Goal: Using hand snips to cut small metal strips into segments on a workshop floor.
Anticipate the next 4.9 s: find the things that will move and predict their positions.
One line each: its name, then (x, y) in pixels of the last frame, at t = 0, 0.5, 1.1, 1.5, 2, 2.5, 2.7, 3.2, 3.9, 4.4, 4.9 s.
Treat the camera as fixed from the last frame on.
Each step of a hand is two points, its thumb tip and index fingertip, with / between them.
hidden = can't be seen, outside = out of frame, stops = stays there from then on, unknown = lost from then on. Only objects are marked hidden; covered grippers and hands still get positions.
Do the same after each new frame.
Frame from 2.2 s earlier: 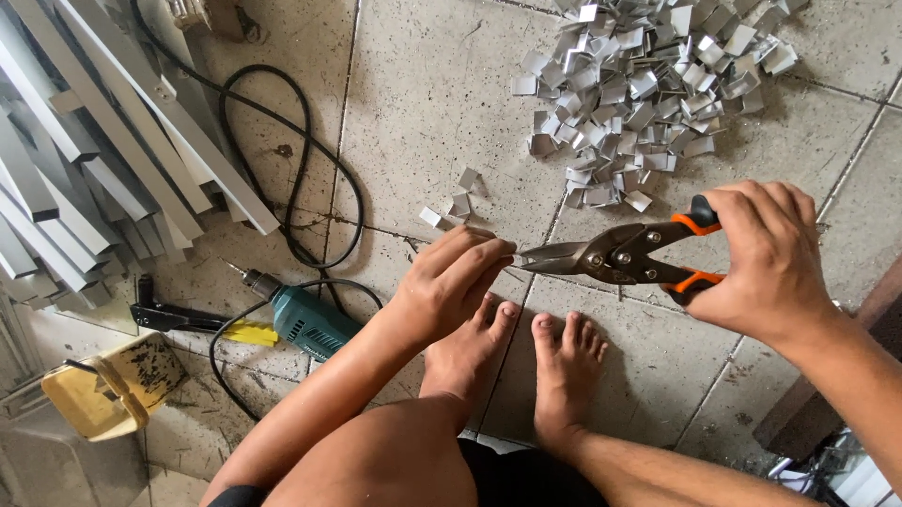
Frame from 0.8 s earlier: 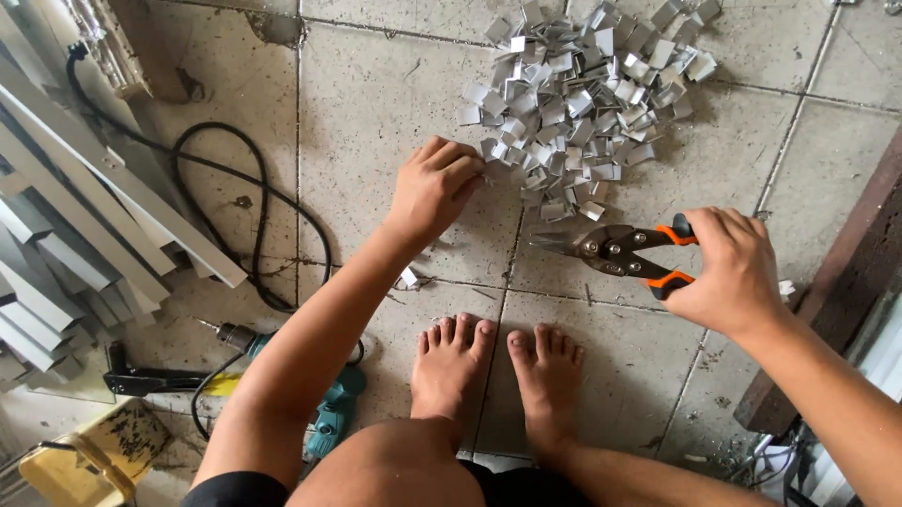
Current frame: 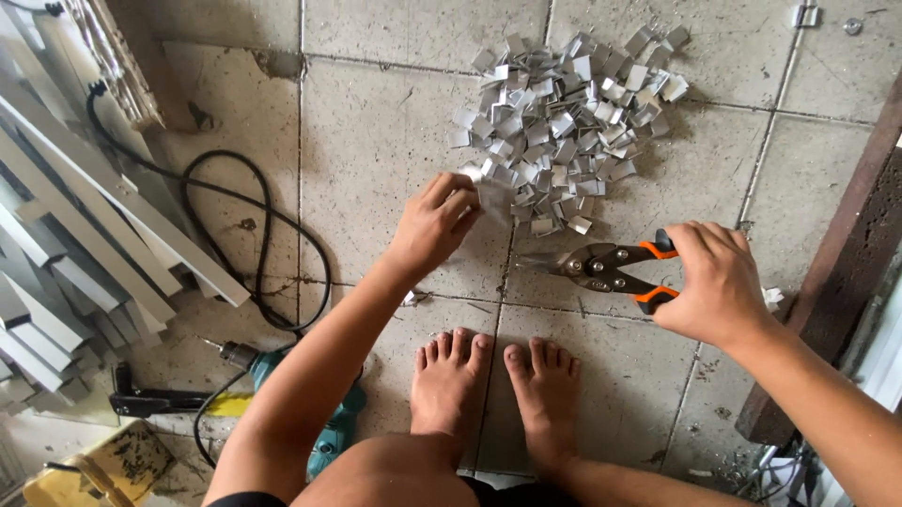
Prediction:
orange and black tin snips: (599, 268) (594, 269) (551, 302) (556, 309) (558, 316) (588, 283) (593, 282) (599, 279) (565, 290) (570, 287) (640, 225)
small aluminium angle piece: (471, 176) (467, 232) (444, 318) (450, 344) (469, 355) (393, 266) hidden hidden hidden hidden hidden
small aluminium angle piece: (495, 201) (472, 217) stops
small aluminium angle piece: hidden hidden hidden hidden hidden hidden hidden (436, 150) (460, 298) (464, 311) (405, 275)
left hand: (484, 206)/(477, 200) (481, 237)/(474, 217) (444, 319)/(426, 305) (447, 348)/(419, 331) (457, 350)/(435, 333) (419, 252)/(412, 234) (431, 148)/(430, 125) (450, 149)/(450, 142) (449, 306)/(453, 297) (454, 315)/(456, 309) (416, 276)/(414, 257)
right hand: (654, 277)/(665, 239) (645, 283)/(662, 236) (584, 328)/(599, 266) (571, 290)/(601, 273) (573, 283)/(591, 274) (611, 307)/(628, 255) (615, 307)/(631, 254) (621, 301)/(641, 243) (582, 307)/(624, 250) (587, 285)/(630, 252) (640, 257)/(684, 230)

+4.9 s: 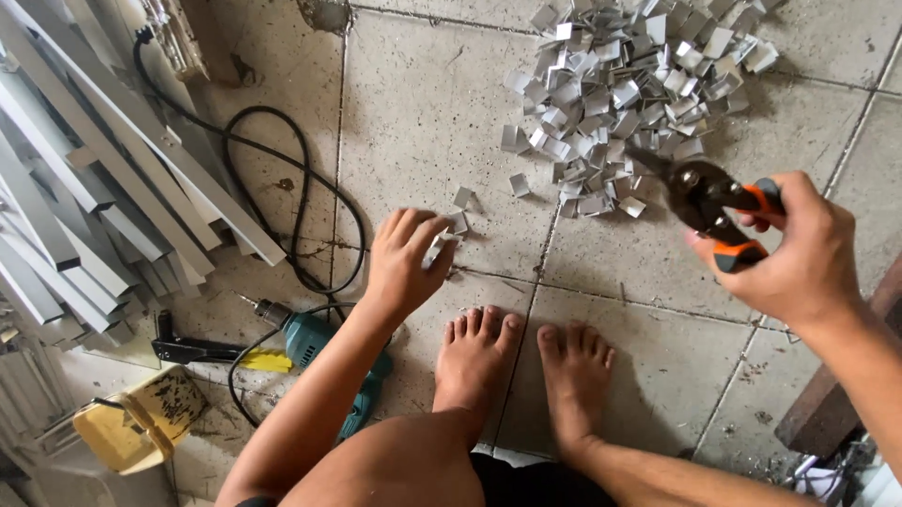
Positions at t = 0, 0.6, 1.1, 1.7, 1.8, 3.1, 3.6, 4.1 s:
orange and black tin snips: (702, 199) (669, 231) (609, 268) (603, 284) (601, 284) (642, 239) (647, 242) (591, 263)
small aluminium angle piece: (520, 184) (510, 197) (510, 260) (488, 292) (485, 296) hidden hidden hidden
small aluminium angle piece: hidden hidden (495, 147) (495, 147) (495, 147) (495, 147) (500, 144) (478, 244)
left hand: (456, 242)/(455, 222) (512, 197)/(514, 185) (501, 263)/(507, 258) (489, 290)/(478, 289) (486, 293)/(472, 295) (448, 202)/(457, 189) (476, 160)/(480, 156) (487, 254)/(488, 248)
right hand: (698, 234)/(753, 206) (684, 259)/(740, 223) (674, 287)/(686, 222) (615, 296)/(669, 247) (611, 289)/(669, 255) (643, 280)/(689, 243) (642, 278)/(691, 243) (611, 304)/(653, 231)

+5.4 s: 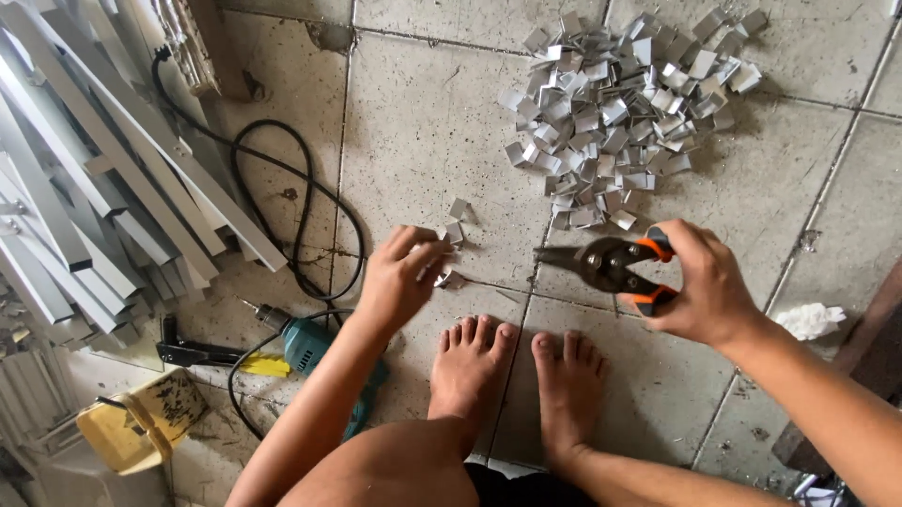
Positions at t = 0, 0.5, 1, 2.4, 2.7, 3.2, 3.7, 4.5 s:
orange and black tin snips: (610, 265) (627, 261) (626, 264) (588, 287) (585, 290) (582, 293) (585, 292) (621, 268)
small aluminium angle piece: (516, 155) (484, 141) (491, 154) (478, 300) (482, 309) (480, 316) (473, 307) (420, 272)
left hand: (452, 263)/(454, 258) (490, 147)/(491, 129) (496, 160)/(492, 152) (479, 294)/(458, 288) (480, 304)/(472, 299) (477, 311)/(462, 309) (466, 304)/(454, 301) (426, 277)/(432, 254)
right hand: (617, 296)/(647, 246) (635, 286)/(667, 241) (638, 288)/(673, 240) (606, 280)/(649, 268) (597, 287)/(631, 264) (594, 277)/(632, 267) (599, 296)/(627, 250) (648, 274)/(663, 231)

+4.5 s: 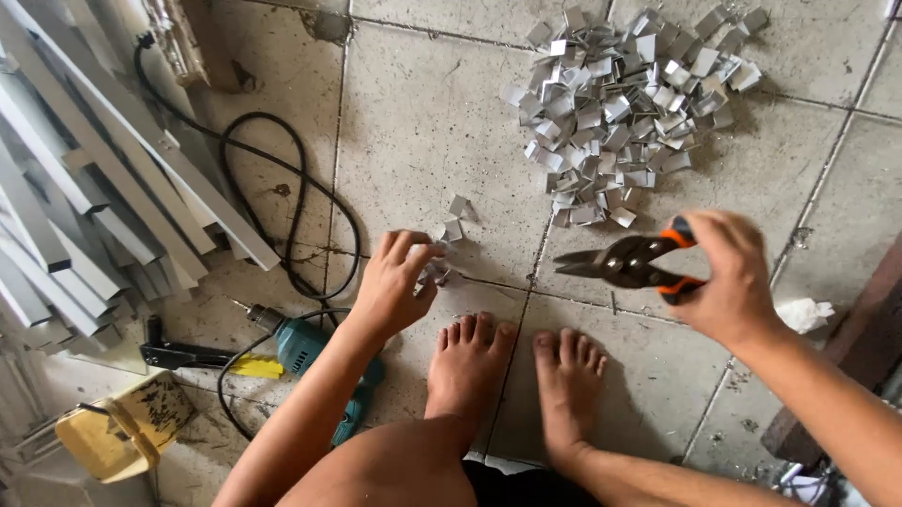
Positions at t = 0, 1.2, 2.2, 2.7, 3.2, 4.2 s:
orange and black tin snips: (630, 263) (620, 256) (577, 268) (580, 273) (577, 274) (623, 242)
small aluminium angle piece: hidden (505, 223) (480, 270) (483, 283) (482, 289) hidden
left hand: (434, 275)/(440, 252) (506, 229)/(500, 224) (480, 270)/(476, 247) (479, 283)/(474, 269) (478, 289)/(471, 267) (519, 191)/(509, 170)
right hand: (657, 269)/(673, 226) (635, 275)/(668, 220) (660, 279)/(640, 214) (622, 276)/(650, 230) (668, 270)/(647, 222) (636, 268)/(679, 248)

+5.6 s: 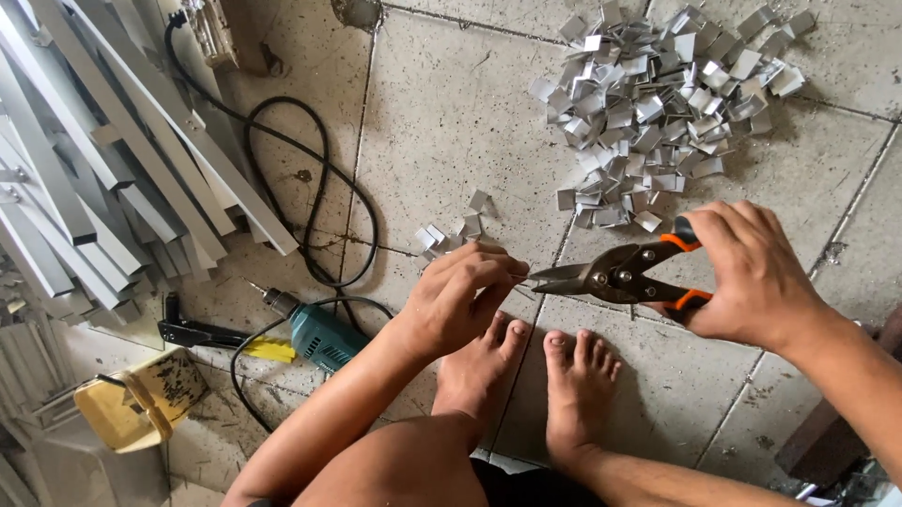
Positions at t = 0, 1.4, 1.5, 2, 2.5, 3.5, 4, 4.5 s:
orange and black tin snips: (620, 275) (608, 274) (604, 277) (663, 246) (746, 241) (628, 284) (630, 294) (621, 291)
small aluminium angle piece: (524, 282) (511, 281) (509, 280) (463, 267) hidden hidden hidden hidden
small aluminium angle piece: hidden hidden hidden hidden (577, 193) (526, 290) (536, 311) (529, 313)
left hand: (516, 279)/(506, 280) (508, 281)/(499, 278) (505, 280)/(499, 275) (456, 271)/(460, 261) (585, 195)/(581, 178) (526, 288)/(521, 276) (539, 320)/(527, 297) (535, 321)/(522, 300)
right hand: (657, 294)/(686, 228) (696, 287)/(681, 230) (694, 288)/(678, 232) (700, 263)/(734, 237) (731, 272)/(785, 267) (696, 305)/(698, 245) (672, 290)/(695, 247) (671, 298)/(688, 237)

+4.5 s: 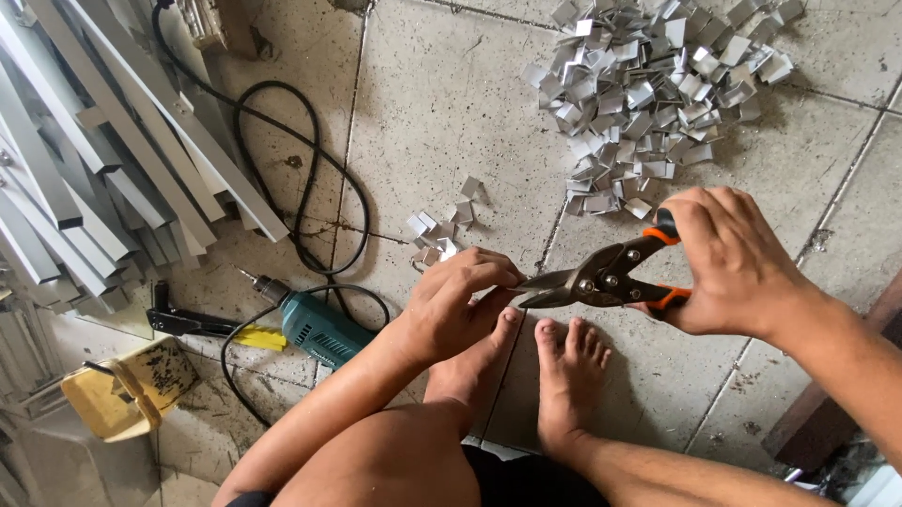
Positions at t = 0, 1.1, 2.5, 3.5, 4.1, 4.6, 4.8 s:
orange and black tin snips: (606, 276) (698, 219) (616, 271) (628, 264) (736, 223) (714, 232) (710, 230)
small aluminium angle piece: hidden hidden (514, 262) (490, 267) hidden hidden hidden
left hand: (521, 298)/(508, 277) (539, 125)/(539, 94) (513, 270)/(515, 258) (492, 267)/(494, 260) (594, 175)/(588, 169) (597, 199)/(601, 193) (598, 206)/(596, 192)
right hand: (654, 281)/(668, 221) (699, 255)/(760, 215) (640, 305)/(677, 234) (663, 260)/(687, 233) (737, 257)/(793, 223) (728, 263)/(790, 219) (723, 263)/(788, 216)

